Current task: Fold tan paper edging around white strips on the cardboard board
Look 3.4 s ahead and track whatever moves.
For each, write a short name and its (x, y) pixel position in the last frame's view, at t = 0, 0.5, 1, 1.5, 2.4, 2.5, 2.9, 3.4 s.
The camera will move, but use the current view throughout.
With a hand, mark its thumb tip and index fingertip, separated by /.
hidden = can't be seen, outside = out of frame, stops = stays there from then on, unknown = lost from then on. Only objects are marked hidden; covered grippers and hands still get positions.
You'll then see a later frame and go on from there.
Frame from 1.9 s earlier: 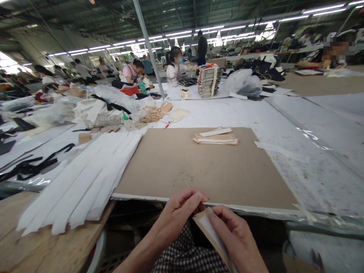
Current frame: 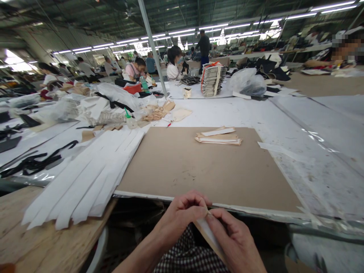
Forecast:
tan-edged white strip: (212, 238) (216, 241) (218, 240) (213, 241) (210, 216) (211, 204) (198, 188) (199, 189)
left hand: (206, 207)/(207, 214) (208, 215)/(204, 216) (204, 213)/(204, 214) (201, 206)/(201, 213) (197, 188)/(197, 193) (194, 182)/(195, 185) (191, 183)/(192, 176) (193, 180)/(196, 179)
right hand: (207, 217)/(202, 221) (211, 215)/(205, 215) (211, 212)/(209, 219) (208, 213)/(206, 220) (208, 200)/(205, 193) (206, 190)/(205, 186) (203, 188)/(197, 179) (205, 189)/(198, 180)

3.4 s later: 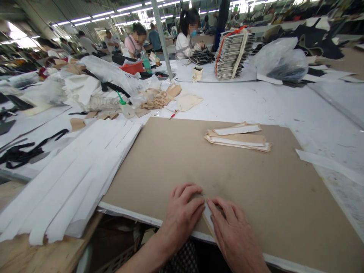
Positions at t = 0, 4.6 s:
tan-edged white strip: (209, 219) (244, 141)
left hand: (202, 204)/(207, 203) outside
right hand: (218, 218)/(208, 202) outside

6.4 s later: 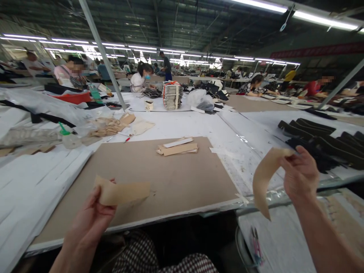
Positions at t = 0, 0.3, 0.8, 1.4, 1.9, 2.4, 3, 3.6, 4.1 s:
tan paper strip: hidden (125, 197) (126, 200) (125, 204) (124, 206) (124, 207) (124, 208) (127, 202) (151, 205)
tan paper strip: (265, 173) (248, 163) (230, 175) (227, 178) (228, 179) (233, 184) (224, 178) stops
right hand: (279, 157)/(296, 147) (259, 159)/(262, 151) (219, 185)/(220, 171) (219, 184)/(217, 169) (216, 186)/(217, 168) (217, 184)/(220, 167) (220, 185)/(216, 175) (240, 173)/(234, 167) (155, 218)/(162, 186)

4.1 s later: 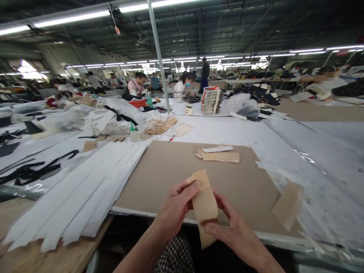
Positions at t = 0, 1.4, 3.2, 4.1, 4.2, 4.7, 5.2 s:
tan paper strip: (205, 206) (216, 212) hidden (207, 202) stops
white strip: hidden hidden hidden (99, 199) (98, 197) (60, 183) (123, 222)
left hand: (197, 183)/(204, 181) (194, 225)/(201, 199) (108, 202)/(107, 202) (98, 191)/(96, 195) (97, 191)/(95, 195) (56, 185)/(56, 192) (97, 251)/(124, 215)
right hand: (208, 220)/(210, 189) (241, 204)/(235, 207) unknown

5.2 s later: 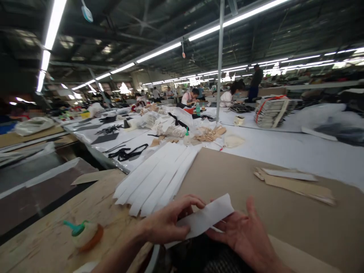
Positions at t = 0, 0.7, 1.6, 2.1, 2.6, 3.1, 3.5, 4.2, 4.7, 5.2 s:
white strip: (204, 218) outside (288, 255) (281, 239) (277, 239) (277, 241) (284, 251) (285, 253) (283, 246) (280, 245)
left hand: (184, 234)/(205, 212) outside (260, 235)/(251, 223) (259, 221)/(250, 210) (258, 221)/(249, 210) (255, 222)/(250, 211) (248, 229)/(246, 214) (246, 230)/(245, 214) (244, 224)/(244, 213) (245, 222)/(244, 213)
right hand: (244, 197)/(214, 206) outside outside outside outside outside outside outside outside outside

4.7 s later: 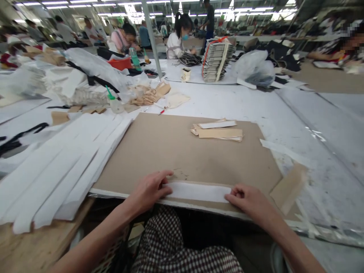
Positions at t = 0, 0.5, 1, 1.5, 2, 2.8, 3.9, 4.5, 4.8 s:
white strip: (199, 192) (197, 191) (199, 192) (200, 192) (200, 191) (195, 191) (192, 194) (191, 194) (189, 194)
left hand: (169, 188)/(173, 176) (169, 187)/(173, 176) (169, 189)/(178, 185) (176, 199)/(182, 196) (174, 199)/(182, 195) (174, 208)/(182, 195) (175, 201)/(180, 198) (184, 230)/(181, 196) (165, 205)/(168, 197)
right hand: (228, 195)/(235, 202) (229, 195)/(235, 203) (231, 194)/(230, 185) (230, 198)/(220, 196) (237, 199)/(230, 199) (196, 216)/(205, 193) (193, 217)/(196, 200) (196, 219)/(197, 202) (202, 217)/(199, 202)

